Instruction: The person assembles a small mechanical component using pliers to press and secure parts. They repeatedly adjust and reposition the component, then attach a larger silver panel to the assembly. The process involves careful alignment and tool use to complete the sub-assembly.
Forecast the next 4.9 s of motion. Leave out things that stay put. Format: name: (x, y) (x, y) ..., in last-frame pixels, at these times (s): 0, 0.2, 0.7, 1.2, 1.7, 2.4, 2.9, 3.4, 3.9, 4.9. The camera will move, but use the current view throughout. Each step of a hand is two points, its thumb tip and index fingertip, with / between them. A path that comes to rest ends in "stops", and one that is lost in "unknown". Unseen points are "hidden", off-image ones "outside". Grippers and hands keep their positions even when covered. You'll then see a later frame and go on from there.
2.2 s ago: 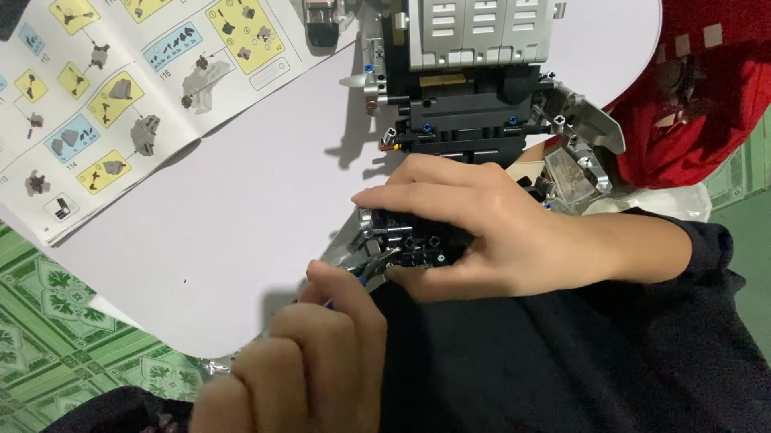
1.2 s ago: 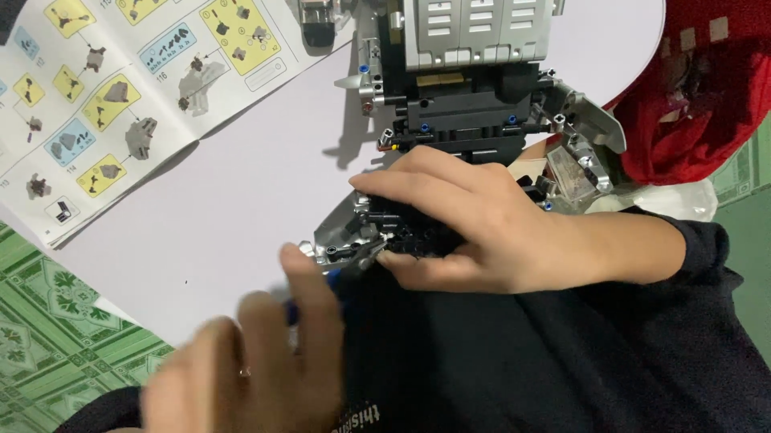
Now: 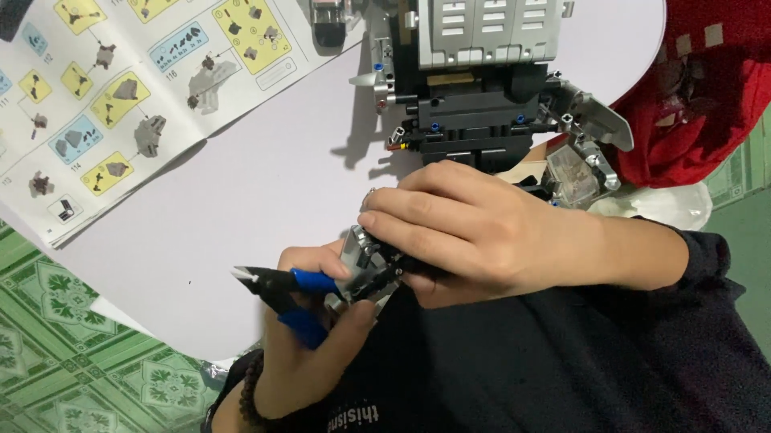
blue-handled cutting pliers: (301, 301) (316, 312) (314, 312) (345, 294) (349, 296) (384, 268) (327, 314) (334, 302) (384, 272) (333, 301)
black and silver brick sub-assembly: (381, 260) (384, 259) (389, 254) (391, 248) (391, 249) (401, 242) (406, 233) (396, 246) (390, 249) (396, 237)
left hand: (371, 312)/(343, 272) (359, 319)/(349, 256) (309, 317)/(280, 272) (315, 281)/(301, 243) (329, 284)/(308, 240) (332, 268)/(343, 251) (300, 271)/(330, 244) (290, 253)/(335, 224) (325, 276)/(335, 243) (280, 273)/(286, 267)
right hand: (411, 261)/(368, 213) (411, 254)/(374, 206) (408, 259)/(372, 210) (410, 257)/(377, 204) (411, 260)/(376, 204) (415, 264)/(386, 198) (416, 262)/(397, 184) (412, 260)/(385, 199) (406, 284)/(378, 202) (407, 257)/(383, 192)

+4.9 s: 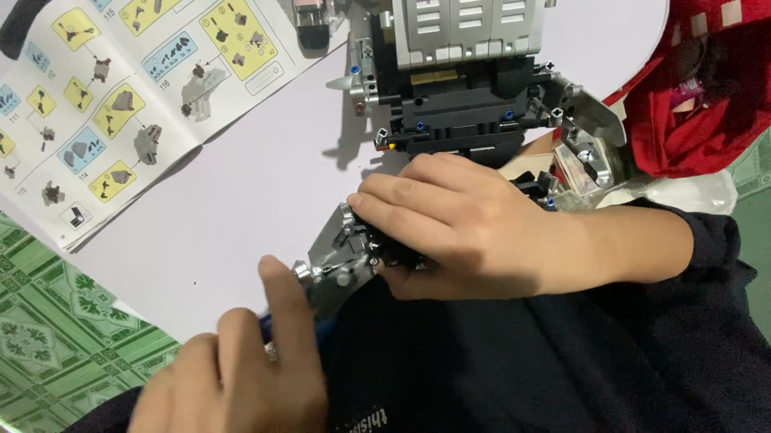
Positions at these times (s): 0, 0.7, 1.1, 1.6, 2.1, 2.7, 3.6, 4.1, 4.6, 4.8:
blue-handled cutting pliers: (313, 307) (258, 320) (280, 275) (287, 267) (287, 267) (282, 272) (178, 336) (299, 266) (296, 275) (291, 275)
black and silver brick sub-assembly: (371, 243) (360, 267) (344, 259) (340, 256) (358, 241) (359, 240) (347, 224) (327, 198) stops
left hand: (260, 280)/(265, 275) (299, 340)/(278, 237) (341, 290)/(328, 241) (350, 273)/(337, 227) (361, 287)/(337, 235) (358, 277)/(338, 249) (231, 302)/(165, 268) (335, 253)/(265, 223) (299, 251)/(262, 225) (297, 244)/(250, 220)
right hand: (386, 261)/(353, 198) (388, 272)/(343, 216) (376, 258)/(325, 211) (370, 252)/(337, 214) (395, 241)/(361, 210) (388, 251)/(370, 222) (390, 230)/(383, 199) (382, 240)/(364, 178) (370, 247)/(360, 176) (376, 246)/(364, 183)

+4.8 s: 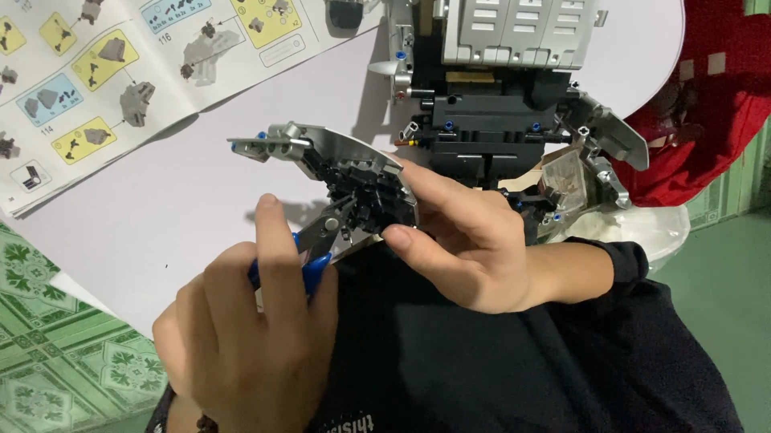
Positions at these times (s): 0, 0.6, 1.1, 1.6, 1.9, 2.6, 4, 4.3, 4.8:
blue-handled cutting pliers: (306, 262) (302, 267) (286, 283) (301, 247) (302, 246) (301, 246) (292, 269) (296, 260) (287, 275)
black and silver brick sub-assembly: (352, 180) (352, 192) (359, 206) (364, 205) (364, 204) (362, 206) (356, 210) stops
left hand: (312, 230)/(269, 198) (304, 257)/(270, 197) (302, 294)/(240, 229) (252, 232)/(268, 230) (256, 235)/(271, 227) (253, 239)/(268, 237) (276, 268)/(262, 246) (246, 253)/(261, 251) (289, 270)/(262, 259)
right hand: (395, 238)/(400, 172) (394, 241)/(396, 176) (405, 236)/(392, 168) (412, 219)/(393, 160) (411, 222)/(392, 164) (405, 224)/(388, 165) (406, 232)/(389, 175) stops

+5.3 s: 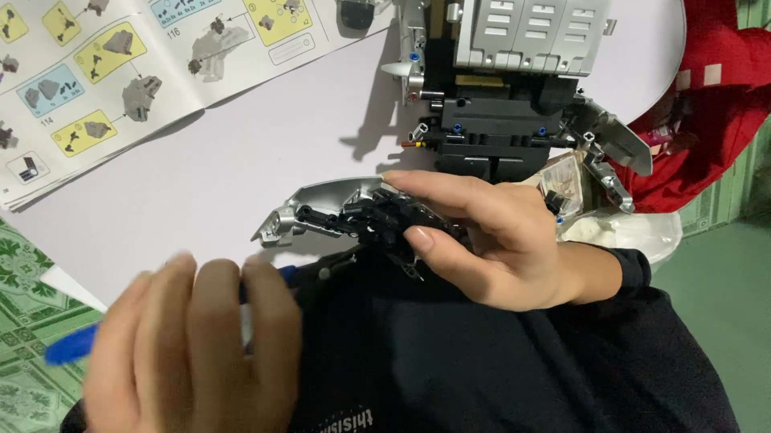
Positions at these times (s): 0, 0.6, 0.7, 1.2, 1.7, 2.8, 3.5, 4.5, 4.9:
blue-handled cutting pliers: (272, 281) (261, 274) (259, 272) (284, 299) (282, 294) (223, 283) (296, 337) (286, 293) (288, 309)
black and silver brick sub-assembly: (364, 219) (359, 239) (360, 235) (361, 241) (360, 234) (375, 195) (372, 194) (361, 211) (371, 200)
left hand: (250, 271)/(257, 269) (347, 299)/(317, 234) (344, 263)/(313, 234) (355, 268)/(320, 258) (354, 265)/(324, 252) (198, 253)/(264, 223) (303, 389)/(315, 278) (271, 354)/(264, 257) (271, 354)/(267, 268)
right hand: (415, 237)/(400, 179) (411, 222)/(413, 157) (404, 224)/(387, 175) (396, 238)/(376, 195) (395, 231)/(378, 189) (427, 192)/(419, 139) (432, 191)/(425, 135) (405, 239)/(408, 187) (415, 223)/(421, 165)

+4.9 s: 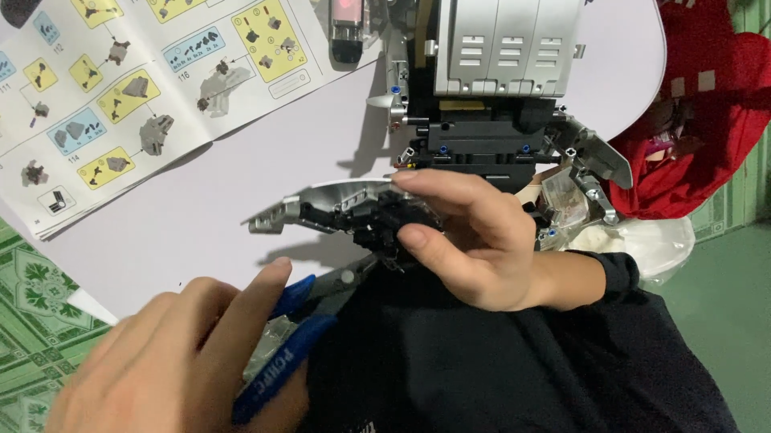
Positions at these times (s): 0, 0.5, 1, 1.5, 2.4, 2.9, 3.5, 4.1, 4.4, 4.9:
blue-handled cutting pliers: (294, 320) (302, 321) (310, 322) (314, 317) (311, 321) (314, 321) (309, 319) (303, 323) (295, 327) (313, 302)
black and silver brick sub-assembly: (366, 216) (363, 217) (382, 221) (387, 219) (389, 221) (385, 222) stops
right hand: (409, 236)/(411, 182) (418, 220)/(405, 157) (434, 239)/(421, 162) (438, 244)/(431, 167) (437, 249)/(429, 170) (435, 249)/(428, 172) (422, 249)/(417, 181) (428, 244)/(426, 183) (424, 246)/(424, 188) (416, 255)/(423, 197)

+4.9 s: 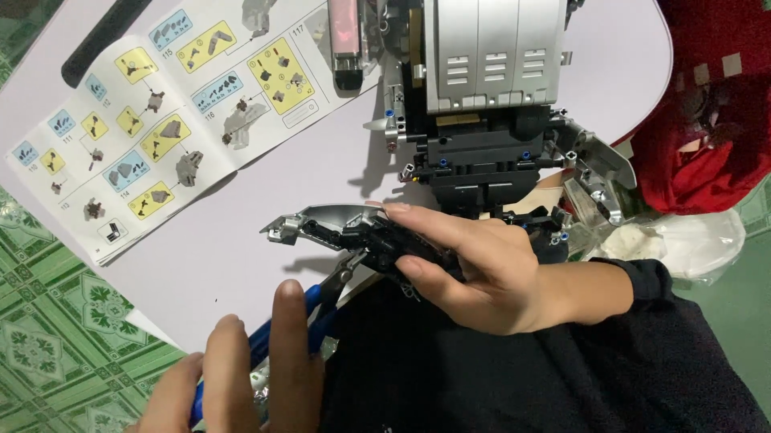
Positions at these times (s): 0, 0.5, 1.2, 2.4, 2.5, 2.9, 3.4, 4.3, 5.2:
blue-handled cutting pliers: (312, 313) (316, 318) (313, 321) (286, 346) (196, 360) (278, 231) (270, 242) (270, 242) (257, 281)
black and silver brick sub-assembly: (366, 238) (369, 239) (366, 239) (373, 243) (374, 241) (360, 260) (357, 281) (360, 280) (362, 232)
left hand: (294, 327)/(253, 322) (297, 309)/(258, 357) (272, 349)/(307, 293) (247, 321)/(228, 380) (230, 357)/(155, 308) (313, 243)/(262, 213) (353, 307)/(342, 289) (355, 302)/(339, 287) (263, 296)/(238, 272)
right hand: (401, 266)/(401, 213) (403, 266)/(403, 210) (402, 270)/(404, 211) (416, 263)/(410, 208) (424, 253)/(412, 200) (412, 253)/(380, 210) (388, 275)/(367, 250) (395, 279)/(378, 259) (391, 263)/(394, 183)

